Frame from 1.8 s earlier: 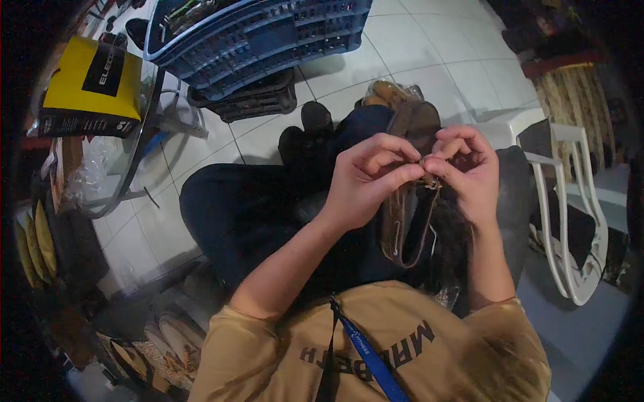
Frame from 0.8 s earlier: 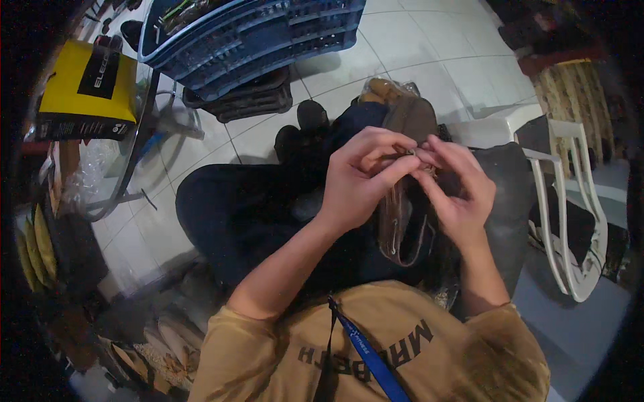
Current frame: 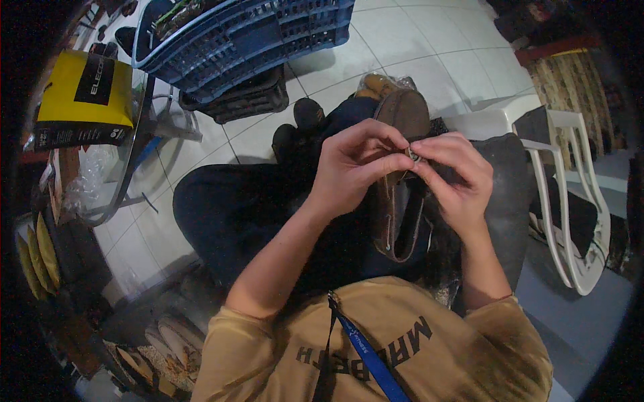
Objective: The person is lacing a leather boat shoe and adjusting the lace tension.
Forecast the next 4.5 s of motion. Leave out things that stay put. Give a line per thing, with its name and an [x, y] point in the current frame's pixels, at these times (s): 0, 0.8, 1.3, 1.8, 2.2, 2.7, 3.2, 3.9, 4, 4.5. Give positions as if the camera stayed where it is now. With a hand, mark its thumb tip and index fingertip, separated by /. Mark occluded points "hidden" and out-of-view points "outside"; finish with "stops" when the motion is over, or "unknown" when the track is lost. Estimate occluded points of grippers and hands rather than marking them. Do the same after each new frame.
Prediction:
brown leather lace: [413, 155] [414, 153] [411, 160] [413, 155] [416, 159] [420, 159] [422, 156] [421, 158] [415, 160] [401, 170]
left hand: [404, 158]/[401, 142] [405, 157]/[392, 132] [409, 173]/[415, 118] [421, 170]/[429, 130] [415, 172]/[422, 148] [407, 168]/[410, 142] [422, 162]/[424, 130] [404, 167]/[406, 124] [398, 170]/[401, 121] [353, 140]/[362, 121]
right hand: [413, 165]/[417, 146] [414, 166]/[435, 139] [419, 171]/[439, 142] [424, 171]/[441, 152] [422, 172]/[432, 149] [419, 168]/[430, 143] [422, 165]/[439, 143] [417, 169]/[444, 133] [421, 185]/[461, 134] [425, 196]/[416, 151]

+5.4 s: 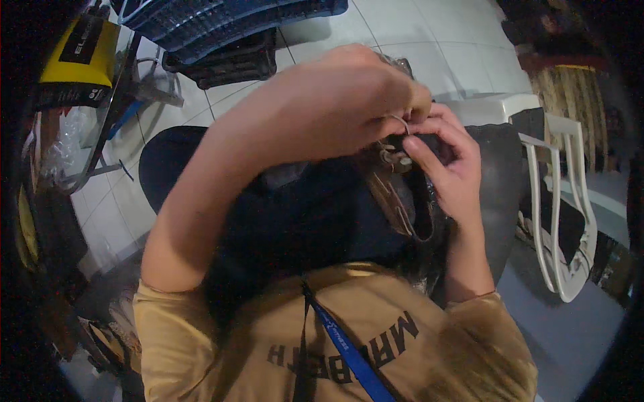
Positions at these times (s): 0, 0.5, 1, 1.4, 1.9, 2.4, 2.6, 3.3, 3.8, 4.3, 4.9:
brown leather lace: [401, 126] [396, 99] [418, 113] [416, 133] [415, 140] [416, 126] [416, 129] [414, 139] [417, 120] [413, 126] [412, 126]
left hand: [396, 121]/[412, 110] outside [410, 119]/[435, 83] [420, 139]/[445, 91] [409, 123]/[417, 101] [412, 116]/[416, 104] [413, 119]/[415, 108] [409, 120]/[411, 108] [411, 108]/[414, 104] [411, 111]/[412, 105] [408, 108]/[410, 100]
right hand: [405, 146]/[409, 127] [411, 139]/[404, 139] [419, 123]/[422, 98] [414, 130]/[422, 91] [412, 129]/[434, 84] [419, 130]/[418, 118] [416, 132]/[413, 121] [409, 138]/[413, 125] [418, 129]/[414, 117] stops

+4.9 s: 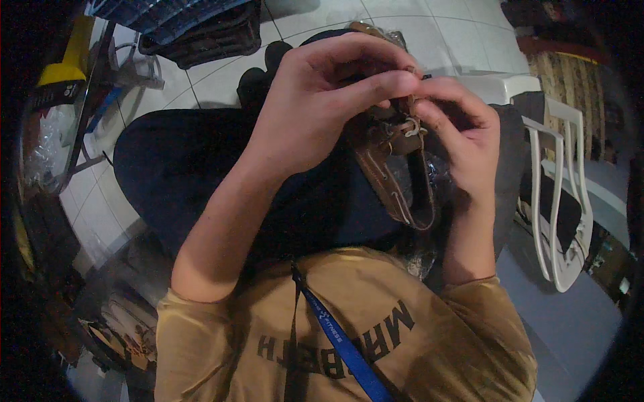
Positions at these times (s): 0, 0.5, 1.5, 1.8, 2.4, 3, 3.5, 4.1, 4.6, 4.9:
brown leather boat shoe: [390, 147] [391, 143] [381, 146] [384, 147] [378, 149] [378, 145] [382, 145] [377, 144] [374, 145] [372, 138]
brown leather lace: [412, 103] [412, 96] [407, 113] [416, 114] [419, 112] [405, 110] [416, 97] [402, 106] [382, 107] [401, 98]
left hand: [409, 81]/[410, 72] [397, 81]/[400, 71] [396, 86]/[394, 70] [392, 86]/[393, 68] [391, 96]/[395, 75] [386, 87]/[389, 68] [391, 85]/[392, 67] [390, 81]/[389, 67] [383, 82]/[379, 60] [373, 91]/[376, 67]
right hand: [415, 109]/[411, 92] [420, 111]/[422, 78] [435, 88]/[431, 72] [423, 98]/[422, 83] [414, 119]/[413, 86] [413, 115]/[404, 103] [434, 103]/[430, 78] [399, 238]/[395, 211] [388, 110]/[395, 105] [398, 108]/[408, 108]

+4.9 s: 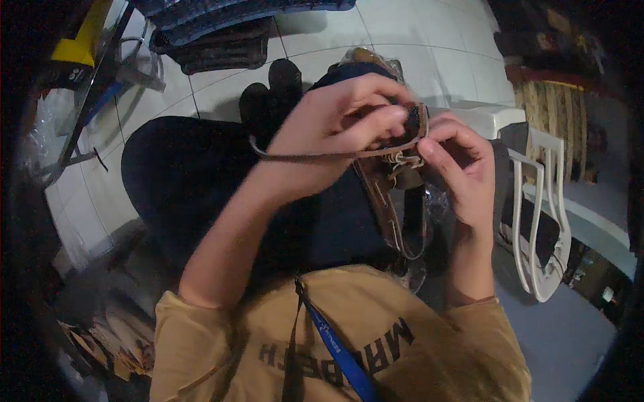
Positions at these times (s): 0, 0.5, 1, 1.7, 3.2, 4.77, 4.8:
brown leather boat shoe: [391, 171] [397, 171] [396, 177] [394, 176] [389, 184] [397, 185] [397, 181]
brown leather lace: [419, 139] [424, 138] [401, 121] [397, 118] [413, 126] [422, 139] [419, 135]
left hand: [397, 131]/[400, 110] [408, 142]/[398, 123] [406, 130]/[385, 101] [409, 127]/[391, 101] [402, 139]/[412, 88] [404, 141]/[402, 104] [405, 142]/[398, 102]
right hand: [415, 147]/[423, 147] [418, 150]/[426, 147] [415, 146]/[423, 133] [415, 141]/[425, 131] [419, 147]/[425, 127] stops

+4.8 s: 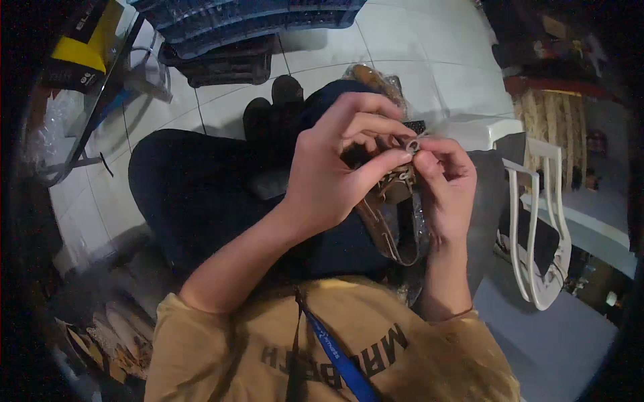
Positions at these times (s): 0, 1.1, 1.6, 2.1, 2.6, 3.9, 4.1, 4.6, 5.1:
brown leather lace: [412, 147] [412, 141] [410, 141] [398, 139] [409, 139] [410, 141] [405, 138] [408, 142] [419, 156]
left hand: [398, 154]/[390, 116] [386, 150]/[387, 106] [403, 157]/[404, 114] [400, 157]/[394, 117] [399, 153]/[392, 107] [386, 149]/[384, 113] [404, 150]/[397, 107] [401, 144]/[397, 105] [407, 167]/[406, 144]

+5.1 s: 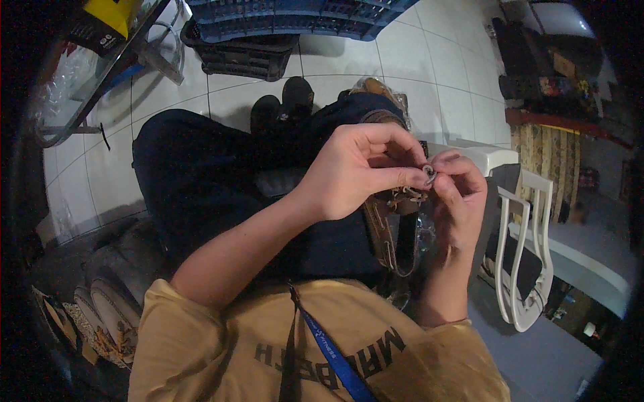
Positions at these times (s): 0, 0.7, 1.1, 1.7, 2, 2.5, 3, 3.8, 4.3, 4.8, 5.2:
brown leather boat shoe: [393, 203] [391, 206] [392, 206] [392, 205] [392, 199] [395, 201] [394, 196] [396, 196] [398, 190] [401, 197] [399, 198]
brown leather lace: [429, 174] [426, 182] [424, 183] [423, 180] [424, 171] [426, 168] [428, 165] [418, 169] [415, 172] [422, 197] [423, 208]
left hand: [417, 182]/[419, 161] [416, 191]/[418, 169] [414, 193]/[415, 170] [414, 193]/[419, 172] [409, 174]/[416, 160] [410, 174]/[420, 158] [409, 173]/[418, 156] [409, 172]/[418, 157] [397, 160]/[400, 146] [401, 209]/[420, 187] [406, 214]/[419, 201]
right hand: [434, 178]/[435, 168] [428, 188]/[430, 174] [426, 189]/[433, 173] [430, 175]/[438, 164] [428, 168]/[446, 143] [425, 173]/[436, 160] [424, 166]/[439, 161] [425, 168]/[443, 138] [418, 178]/[431, 146] [427, 201]/[431, 165] [428, 213]/[433, 198]

